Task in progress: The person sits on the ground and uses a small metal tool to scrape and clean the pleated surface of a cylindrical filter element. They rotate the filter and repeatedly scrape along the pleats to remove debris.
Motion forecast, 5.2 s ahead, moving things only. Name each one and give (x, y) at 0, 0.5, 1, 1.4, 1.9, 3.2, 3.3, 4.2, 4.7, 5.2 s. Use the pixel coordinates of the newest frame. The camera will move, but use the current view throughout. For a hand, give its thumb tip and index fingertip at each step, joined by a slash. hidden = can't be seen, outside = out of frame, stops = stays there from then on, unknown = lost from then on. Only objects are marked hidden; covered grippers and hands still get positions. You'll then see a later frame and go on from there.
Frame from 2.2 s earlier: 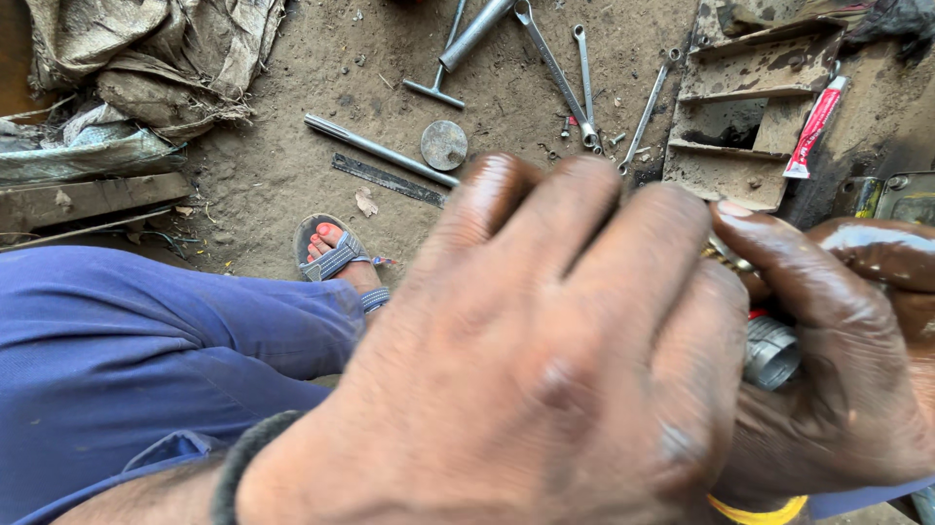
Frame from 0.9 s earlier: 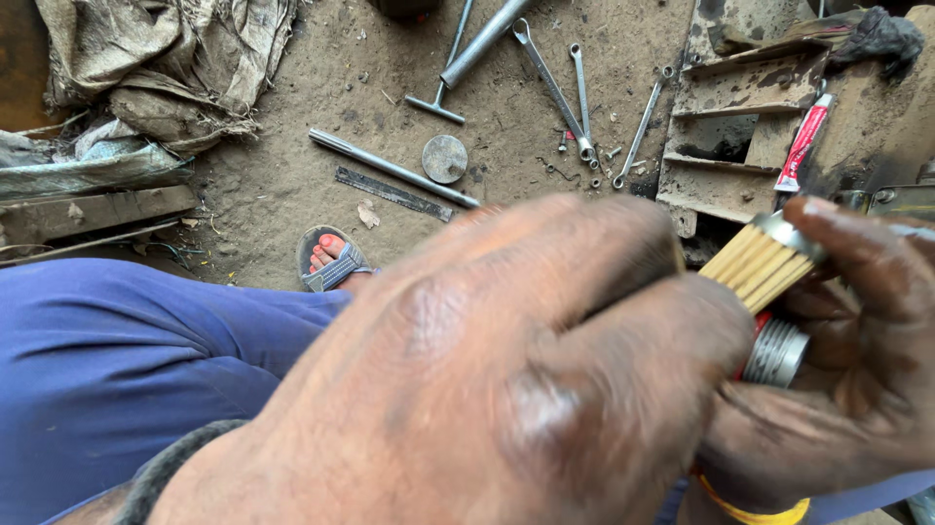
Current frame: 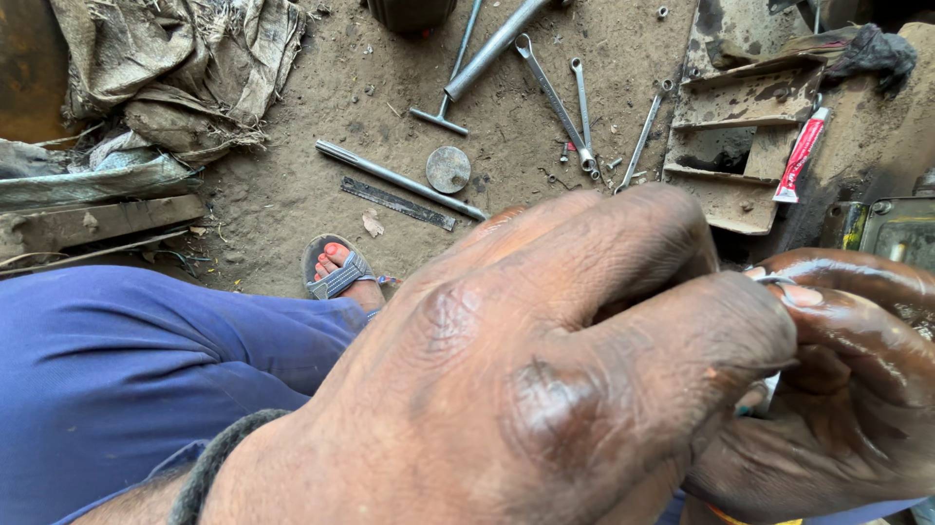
pleated yellow filter element: (770, 283) (790, 286) (796, 286) (799, 293) (798, 330) (765, 278) (764, 283) (742, 301) (724, 290) (692, 260)
threaded metal cap with red ring: (765, 391) (770, 394) (774, 396) (777, 398) (775, 397) (765, 390) (751, 383) (747, 373) (742, 370) (739, 369)
thin bent metal wire: (716, 375) (735, 331) (719, 362) (712, 397) (688, 362) (678, 362) (669, 337) (672, 334) (675, 376) (686, 414)
left hand: (642, 398)/(734, 346) (657, 420)/(740, 354) (675, 421)/(761, 352) (649, 425)/(720, 365) (646, 417)/(725, 359) (655, 411)/(725, 360) (655, 397)/(710, 343) (666, 387)/(689, 337) (642, 418)/(683, 335) (664, 385)/(696, 315)
right hand: (651, 381)/(797, 280) (678, 391)/(813, 290) (683, 389)/(809, 289) (684, 384)/(800, 288) (689, 385)/(797, 293) (688, 373)/(777, 289) (699, 370)/(785, 288) (635, 362)/(791, 303) (622, 354)/(772, 300) (619, 349)/(769, 291)

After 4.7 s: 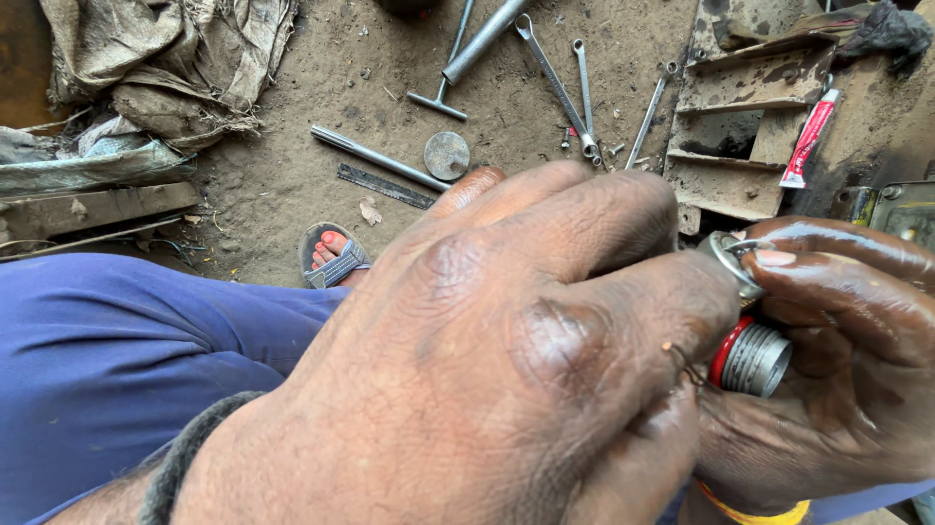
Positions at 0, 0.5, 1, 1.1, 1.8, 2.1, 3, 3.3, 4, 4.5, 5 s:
pleated yellow filter element: (733, 274) (700, 242) (693, 246) (701, 252) (726, 274) (737, 268) (737, 284) (731, 284) (697, 297) (721, 294) (717, 278)
threaded metal cap with red ring: (749, 357) (746, 357) (736, 348) (734, 347) (747, 344) (747, 342) (753, 363) (746, 362) (733, 363) (734, 372) (738, 370)
thin bent metal wire: (682, 363) (695, 404) (687, 371) (679, 378) (623, 404) (619, 422) (621, 444) (634, 442) (601, 358) (652, 393) (689, 417)
left hand: (646, 408)/(692, 320) (670, 373)/(706, 298) (676, 371)/(715, 281) (667, 402)/(726, 277) (627, 416)/(666, 364) (679, 406)/(718, 330) (679, 402)/(727, 327) (682, 408)/(738, 326) (635, 386)/(671, 279) (675, 364)/(691, 273) (695, 349)/(699, 280)
right hand: (624, 341)/(782, 285) (621, 337)/(779, 276) (610, 318)/(749, 269) (611, 322)/(754, 267) (639, 325)/(809, 266) (637, 325)/(811, 270) (625, 368)/(806, 265) (595, 382)/(781, 260) (634, 326)/(787, 240) (600, 362)/(787, 277) (601, 383)/(767, 296)

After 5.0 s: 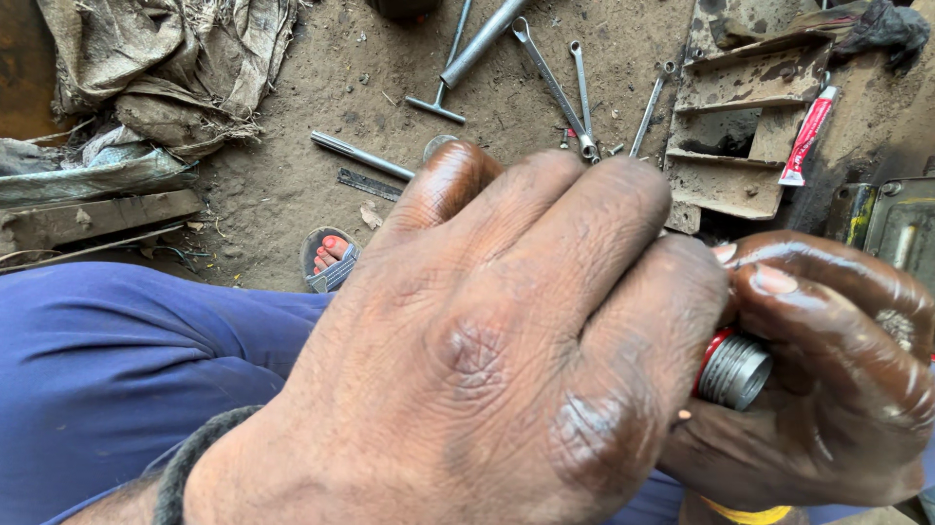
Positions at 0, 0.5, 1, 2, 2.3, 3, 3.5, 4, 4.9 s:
pleated yellow filter element: (710, 279) (708, 267) (706, 257) (680, 271) (685, 267) (655, 264) (667, 270) stops
thin bent metal wire: (679, 419) (682, 394) (691, 419) (645, 369) (643, 370) (644, 344) (633, 345) (645, 353) (638, 365)
left hand: (684, 351)/(687, 283) (653, 371)/(671, 296) (673, 391)/(700, 300) (608, 412)/(664, 303) (621, 409)/(682, 294) (618, 375)/(639, 295) (594, 406)/(630, 317) (604, 376)/(622, 313) (620, 382)/(652, 290)
right hand: (599, 384)/(761, 297) (601, 367)/(782, 266) (776, 306)/(766, 250) (626, 361)/(792, 232) (621, 368)/(783, 247) (619, 353)/(769, 242) (632, 341)/(783, 234) (627, 358)/(778, 229) (632, 355)/(789, 232)

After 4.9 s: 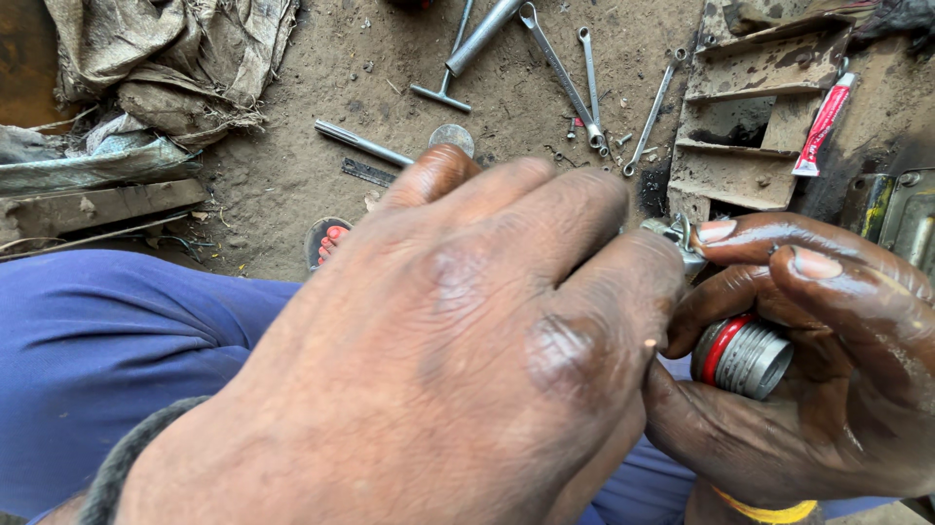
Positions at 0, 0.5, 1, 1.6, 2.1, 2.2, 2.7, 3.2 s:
pleated yellow filter element: (682, 255) (671, 282) (686, 250) stops
thin bent metal wire: (649, 356) (633, 346) (655, 366) (640, 387) (642, 380) (634, 384) (647, 382) (641, 382)
left hand: (629, 373)/(664, 277) (666, 321)/(719, 206) (596, 358)/(620, 289) (649, 359)/(689, 253) (627, 359)/(647, 279) (631, 357)/(660, 264) (623, 361)/(648, 288) (615, 357)/(651, 280)
right hand: (640, 347)/(809, 218) (628, 332)/(804, 223) (637, 344)/(806, 224) (634, 332)/(830, 216) (632, 342)/(802, 223) (631, 341)/(803, 228) (630, 342)/(812, 221) (633, 341)/(811, 232)

